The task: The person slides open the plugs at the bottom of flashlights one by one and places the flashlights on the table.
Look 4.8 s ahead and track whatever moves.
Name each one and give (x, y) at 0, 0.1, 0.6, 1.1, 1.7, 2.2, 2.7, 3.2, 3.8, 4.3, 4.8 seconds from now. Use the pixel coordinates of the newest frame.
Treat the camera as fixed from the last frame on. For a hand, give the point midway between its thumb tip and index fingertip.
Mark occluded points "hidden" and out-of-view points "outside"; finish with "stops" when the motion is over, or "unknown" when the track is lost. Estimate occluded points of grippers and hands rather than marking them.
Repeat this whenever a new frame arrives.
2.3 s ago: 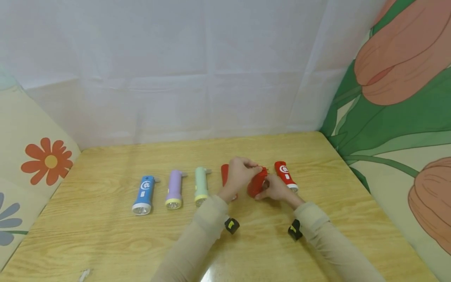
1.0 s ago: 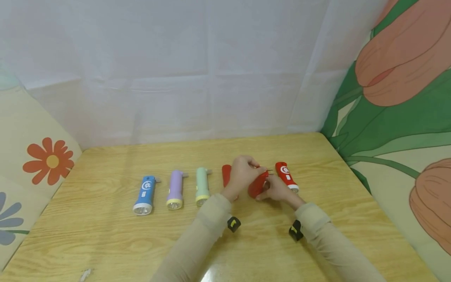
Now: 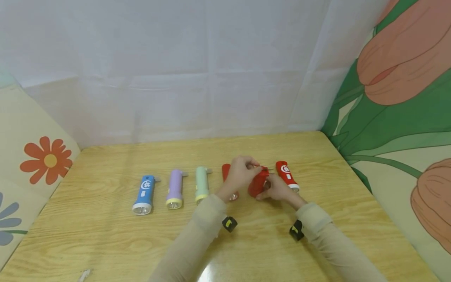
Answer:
right hand: (259, 193) (258, 193) (258, 191) (258, 193) (259, 193) (260, 195) (262, 198) (265, 201) (261, 197) stops

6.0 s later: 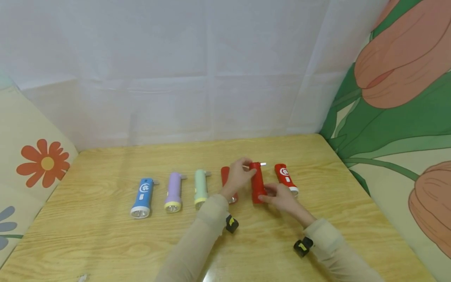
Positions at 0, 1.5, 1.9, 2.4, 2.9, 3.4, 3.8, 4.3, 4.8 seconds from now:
right hand: (262, 193) (262, 189) (262, 189) (262, 189) (261, 189) (266, 187) (269, 186) (274, 191) (280, 195)

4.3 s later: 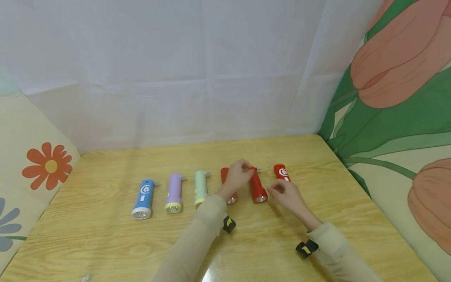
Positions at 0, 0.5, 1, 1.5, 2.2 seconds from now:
left hand: (255, 171) (259, 174) (262, 176) (269, 176) unknown
right hand: (272, 190) (278, 194) (284, 196) (292, 196) unknown

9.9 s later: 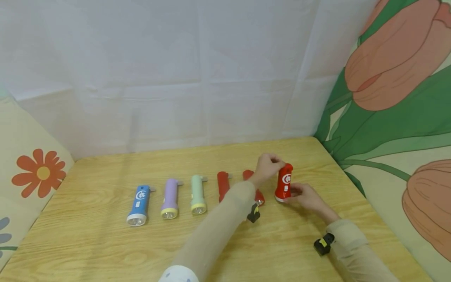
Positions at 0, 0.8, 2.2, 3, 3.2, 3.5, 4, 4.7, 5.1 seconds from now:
left hand: (288, 165) (288, 166) (292, 176) stops

